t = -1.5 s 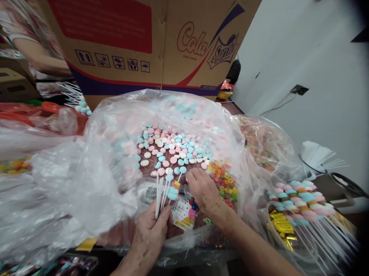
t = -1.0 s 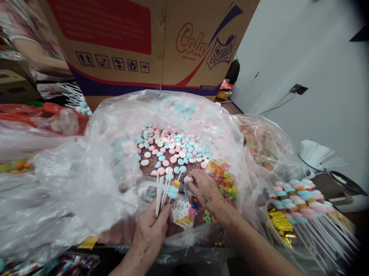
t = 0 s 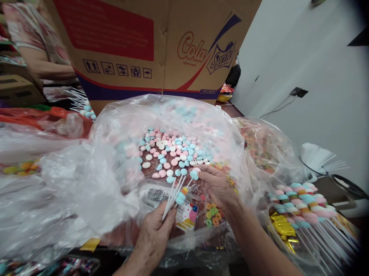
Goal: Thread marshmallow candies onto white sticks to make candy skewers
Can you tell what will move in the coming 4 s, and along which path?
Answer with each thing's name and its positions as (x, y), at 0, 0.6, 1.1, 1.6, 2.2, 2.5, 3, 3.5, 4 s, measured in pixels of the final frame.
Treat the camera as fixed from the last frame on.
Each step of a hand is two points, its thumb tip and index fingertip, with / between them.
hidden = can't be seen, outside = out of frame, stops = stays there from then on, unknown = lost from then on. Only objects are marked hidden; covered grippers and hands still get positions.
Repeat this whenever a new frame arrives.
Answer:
bunch of white sticks: (172, 196) (171, 195) (171, 195) (163, 197) (165, 196) (165, 198) (172, 199) stops
pink and blue marshmallow: (195, 173) (190, 178) (185, 182) (180, 185) (181, 185) (182, 185) (188, 190) stops
right hand: (197, 173)/(195, 169) (192, 179)/(186, 172) (184, 194)/(173, 182) (220, 184)/(218, 188) (220, 189)/(219, 196) (219, 192)/(220, 195) (201, 182)/(198, 178) (200, 182)/(196, 179) (199, 185)/(193, 181)

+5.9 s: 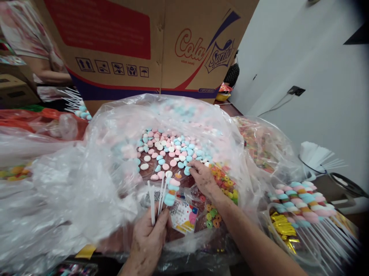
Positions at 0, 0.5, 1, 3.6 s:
bunch of white sticks: (156, 202) (157, 201) (166, 199) (157, 201)
marshmallow candy skewer: (171, 193) (173, 194) (178, 194) (341, 212)
orange gummy ring: (178, 176) (179, 177) (185, 180) hidden
left hand: (167, 208)/(169, 216) (167, 209)/(168, 222) (172, 211)/(171, 226) (169, 208)/(171, 210)
right hand: (191, 169)/(185, 167) (189, 176)/(181, 170) (194, 170)/(191, 163) (264, 172)/(256, 172)

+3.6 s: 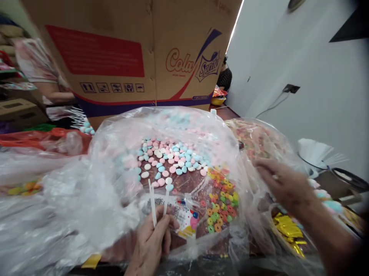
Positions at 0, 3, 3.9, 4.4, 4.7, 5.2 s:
bunch of white sticks: (157, 207) (151, 208) (162, 207) (166, 209) stops
left hand: (169, 213)/(171, 216) (163, 208)/(164, 212) (172, 214)/(171, 219) (178, 216)/(176, 222) (177, 217)/(176, 222) (175, 217)/(176, 221)
right hand: (258, 173)/(251, 173) (166, 163)/(162, 161) (204, 193)/(198, 192) (199, 181)/(197, 184) (199, 183)/(195, 184) (208, 189)/(202, 190)

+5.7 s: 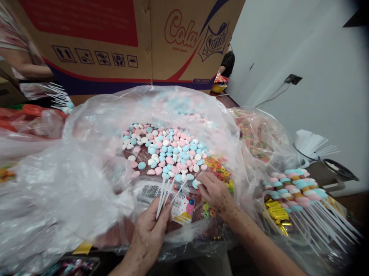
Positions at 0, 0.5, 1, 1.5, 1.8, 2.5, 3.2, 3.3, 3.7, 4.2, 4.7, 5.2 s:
blue and white marshmallow: (199, 182) (198, 183) (191, 174) (195, 172) (198, 171) (196, 173) (171, 196) (173, 195) (176, 195) (173, 192) (178, 196) (179, 197)
yellow gummy ring: hidden hidden hidden hidden hidden hidden hidden hidden hidden hidden (205, 171) (194, 177)
left hand: (171, 205)/(172, 211) (172, 205)/(173, 211) (172, 205)/(173, 212) (172, 205)/(173, 211) (174, 206)/(176, 210) (172, 207)/(177, 206) (168, 206)/(171, 203) (168, 206)/(171, 202) (170, 207)/(171, 216) (169, 204)/(169, 213) (172, 206)/(175, 201) (173, 206)/(178, 201)
right hand: (202, 183)/(196, 184) (201, 183)/(196, 183) (194, 176)/(192, 176) (190, 181)/(184, 182) (196, 171)/(197, 171) (196, 173)/(194, 169) (177, 197)/(168, 188) (182, 194)/(173, 186) (219, 175)/(216, 179) (215, 174)/(214, 178) (206, 174)/(204, 173) (196, 178)/(195, 175)

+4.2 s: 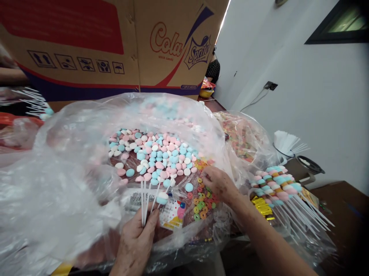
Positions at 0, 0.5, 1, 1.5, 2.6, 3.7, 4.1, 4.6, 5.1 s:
bunch of white sticks: (146, 203) (155, 204) (157, 204) (151, 210) (150, 211) (143, 208) (141, 206) (140, 206) (145, 205)
blue and white marshmallow: (162, 199) (167, 201) (168, 202) (168, 205) (167, 205) (162, 203) stops
yellow gummy ring: hidden (194, 175) (183, 181) (184, 187) (180, 188) (174, 187) (168, 192) (161, 198) (163, 198)
left hand: (158, 211)/(158, 220) (161, 213)/(165, 207) (162, 213)/(167, 207) (162, 217)/(165, 215) (161, 217)/(163, 209) (158, 215)/(157, 224) (157, 212)/(156, 224) (159, 212)/(157, 219) (160, 213)/(157, 222)
right hand: (204, 177)/(203, 180) (195, 177)/(193, 177) (184, 182)/(183, 179) (187, 189)/(183, 185) (187, 194)/(176, 179) (180, 190)/(169, 180) (166, 204)/(154, 195) (197, 171)/(192, 171) (188, 187)/(187, 189)

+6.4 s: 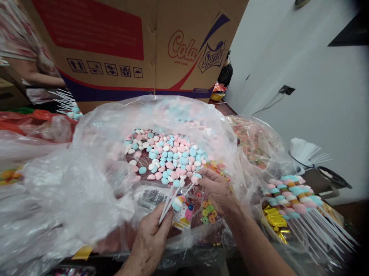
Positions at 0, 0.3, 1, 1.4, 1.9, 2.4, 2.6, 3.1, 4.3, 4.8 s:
bunch of white sticks: (168, 203) (168, 203) (167, 204) (165, 205) (160, 201) (161, 201) (161, 202) (165, 202) (163, 203) (158, 206)
blue and white marshmallow: (177, 205) (176, 205) (175, 204) (174, 203) (172, 202) (173, 202) (173, 202) (175, 203) (174, 202) (171, 201)
yellow gummy ring: (179, 202) (179, 201) (178, 201) (177, 198) (174, 198) (175, 198) (175, 198) (178, 199) (176, 198) (174, 196)
pink and blue marshmallow: (196, 179) (196, 177) (191, 180) (183, 185) (179, 187) (180, 187) (180, 187) (183, 190) (180, 189) (178, 187)
orange gummy ring: hidden hidden hidden hidden hidden hidden hidden (206, 185) (184, 184) (182, 183)
left hand: (173, 213)/(176, 220) (173, 211)/(176, 216) (172, 211)/(174, 220) (170, 211)/(170, 224) (170, 210)/(168, 223) (170, 210)/(169, 221) (171, 210)/(169, 222) (171, 211)/(174, 217) (170, 209)/(170, 221) (169, 209)/(171, 204)
right hand: (196, 180)/(197, 176) (195, 177)/(194, 173) (194, 183)/(188, 174) (189, 190)/(180, 178) (213, 181)/(208, 182) (218, 185)/(217, 189) (213, 191)/(214, 197) (205, 186)/(206, 188) (190, 193)/(182, 182) (183, 194)/(187, 175)

